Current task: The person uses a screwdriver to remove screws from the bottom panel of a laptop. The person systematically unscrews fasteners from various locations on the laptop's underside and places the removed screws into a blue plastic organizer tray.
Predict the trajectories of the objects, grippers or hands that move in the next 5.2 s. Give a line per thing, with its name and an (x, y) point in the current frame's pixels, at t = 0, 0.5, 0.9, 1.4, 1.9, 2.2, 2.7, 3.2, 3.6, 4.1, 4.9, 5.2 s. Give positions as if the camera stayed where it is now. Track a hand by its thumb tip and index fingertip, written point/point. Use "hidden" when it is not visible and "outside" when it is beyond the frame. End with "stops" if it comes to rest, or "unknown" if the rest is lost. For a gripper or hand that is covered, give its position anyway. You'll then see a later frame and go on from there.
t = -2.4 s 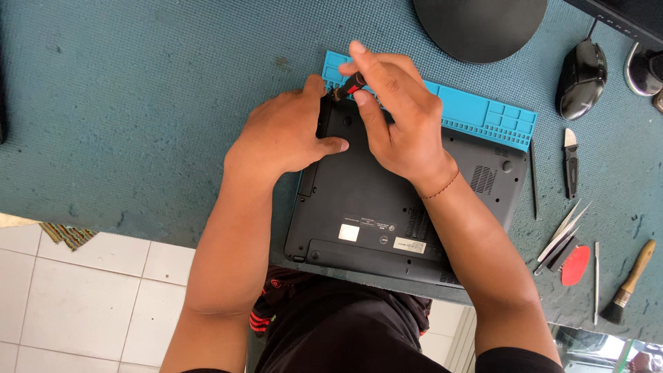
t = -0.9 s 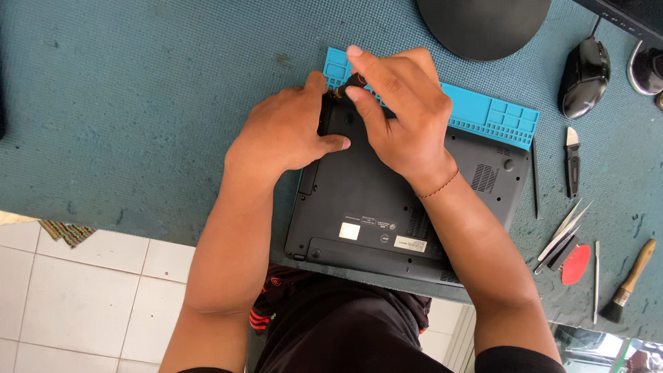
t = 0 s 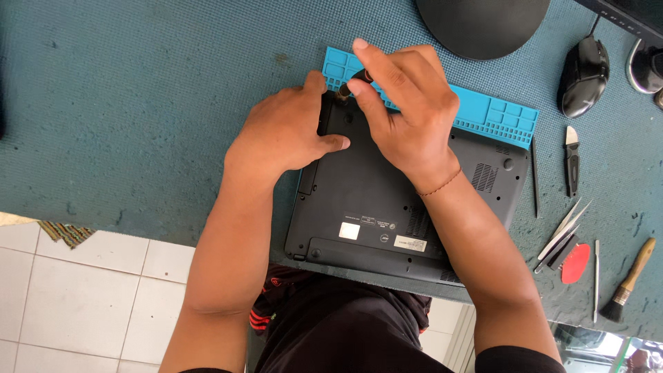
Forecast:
black and red screwdriver: (357, 81) (353, 77) (356, 78) (355, 79) (354, 80) (355, 82) (355, 83) (356, 81) (357, 83) (488, 134) (488, 173) (490, 177)
left hand: (345, 146)/(315, 108) (345, 146)/(317, 104) (346, 146)/(317, 106) (344, 146)/(317, 104) (345, 145)/(316, 105) (345, 145)/(316, 102) (346, 145)/(316, 102) (346, 144)/(316, 102) (347, 145)/(317, 103) (392, 154)/(389, 106) (456, 187)/(460, 174) (456, 192)/(461, 172)
right hand: (356, 74)/(359, 50) (359, 80)/(358, 38) (355, 73)/(355, 47) (360, 79)/(359, 41) (359, 77)/(359, 48) (356, 80)/(356, 52) (355, 79)/(356, 54) (355, 79)/(359, 54) (354, 77)/(360, 54) (492, 136)/(537, 101) (523, 175)/(537, 164) (528, 176)/(533, 169)

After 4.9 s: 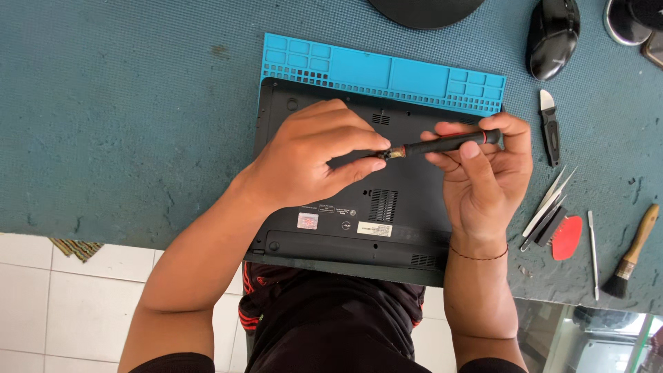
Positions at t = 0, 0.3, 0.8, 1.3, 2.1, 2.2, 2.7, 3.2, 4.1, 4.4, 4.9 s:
black and red screwdriver: (435, 145) (436, 149) (432, 148) (428, 147) (420, 141) (419, 143) (421, 148) (413, 152) (418, 145) (415, 149) (440, 141)
left hand: (383, 161)/(384, 147) (386, 166)/(386, 144) (386, 164)/(382, 143) (382, 159)/(383, 134) (369, 132)/(374, 135) (369, 132)/(374, 135) (376, 138)/(372, 134) (366, 134)/(368, 139) (365, 155)/(374, 150) (371, 140)/(375, 143) (353, 121)/(341, 98)
right hand: (469, 143)/(484, 130) (472, 143)/(481, 136) (464, 146)/(472, 136) (464, 141)/(465, 138) (439, 163)/(456, 158) (437, 166)/(458, 161) (438, 161)/(456, 148) (417, 160)/(437, 153) (443, 156)/(448, 143) (437, 157)/(443, 145) (479, 154)/(491, 133)

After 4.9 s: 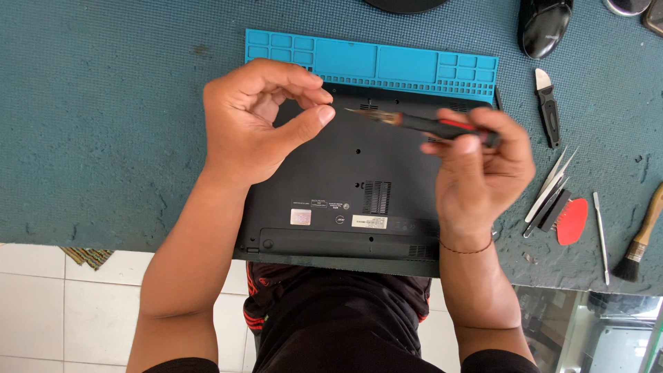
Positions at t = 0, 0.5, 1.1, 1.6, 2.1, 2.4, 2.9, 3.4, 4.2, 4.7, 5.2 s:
black and red screwdriver: (427, 125) (423, 137) (425, 140) (431, 136) (417, 143) (400, 150) (387, 148) (376, 149) (355, 156) (361, 154) (361, 153)
left hand: (332, 109)/(316, 86) (346, 140)/(330, 123) (338, 135)/(335, 111) (344, 138)/(347, 116) (350, 160)/(363, 139) (337, 170)/(347, 117) stops
right hand: (466, 137)/(479, 114) (465, 143)/(473, 114) (462, 154)/(487, 111) (469, 140)/(491, 103) (423, 147)/(472, 119) (395, 156)/(423, 131) (386, 153)/(406, 129) (374, 155)/(385, 136) (364, 160)/(360, 153) (363, 156)/(367, 140) (373, 158)/(366, 136)

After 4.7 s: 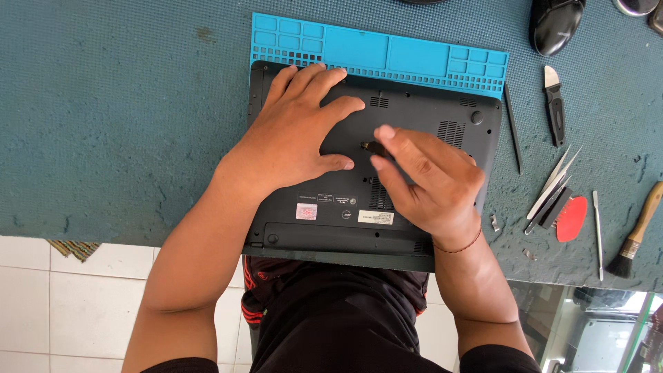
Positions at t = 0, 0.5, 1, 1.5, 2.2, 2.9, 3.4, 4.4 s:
left hand: (348, 165)/(358, 106) (348, 165)/(358, 108) (349, 164)/(358, 107) (348, 164)/(357, 107) (349, 165)/(359, 106) (348, 165)/(358, 105) (348, 165)/(358, 106) (350, 173)/(354, 133)
right hand: (377, 151)/(384, 134) (389, 153)/(386, 130) (394, 148)/(384, 135) (392, 150)/(383, 137) (381, 153)/(386, 137) (379, 155)/(378, 146) (378, 150)/(386, 139) (397, 151)/(394, 132)

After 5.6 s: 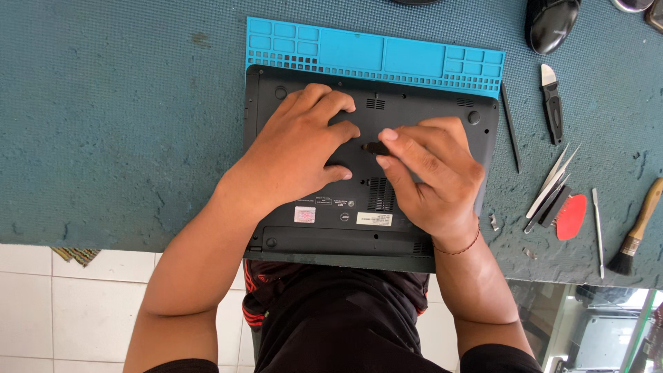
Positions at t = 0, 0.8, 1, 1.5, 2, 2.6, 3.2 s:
black and red screwdriver: (377, 148) (373, 150) (374, 150) (378, 149) (440, 123) (425, 138) (450, 135)
left hand: (345, 175)/(350, 134) (346, 176)/(351, 134) (346, 176)/(352, 134) (347, 175)/(357, 129) (379, 150)/(392, 128) (371, 143)/(369, 152) (351, 107)/(355, 112)
right hand: (383, 150)/(388, 137) (390, 148)/(382, 138) (388, 154)/(383, 139) (398, 148)/(388, 138) (466, 122)/(497, 92) (438, 137)/(472, 111) (483, 140)/(525, 108)

